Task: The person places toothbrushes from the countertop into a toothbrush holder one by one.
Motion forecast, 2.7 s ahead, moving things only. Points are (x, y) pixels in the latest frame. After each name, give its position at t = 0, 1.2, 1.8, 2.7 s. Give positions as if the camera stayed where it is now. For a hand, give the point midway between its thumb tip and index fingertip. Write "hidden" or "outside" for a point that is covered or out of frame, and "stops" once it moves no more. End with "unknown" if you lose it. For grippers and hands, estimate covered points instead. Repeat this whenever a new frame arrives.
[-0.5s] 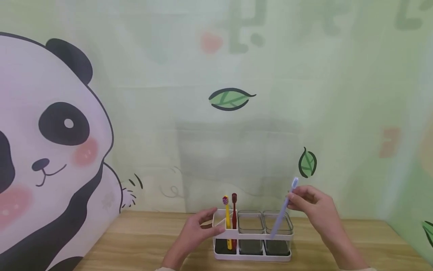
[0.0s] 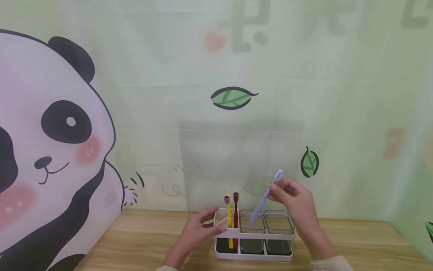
light purple toothbrush: (265, 199) (241, 207) (237, 220) (236, 223)
right hand: (264, 182) (239, 194) (235, 200) (235, 203)

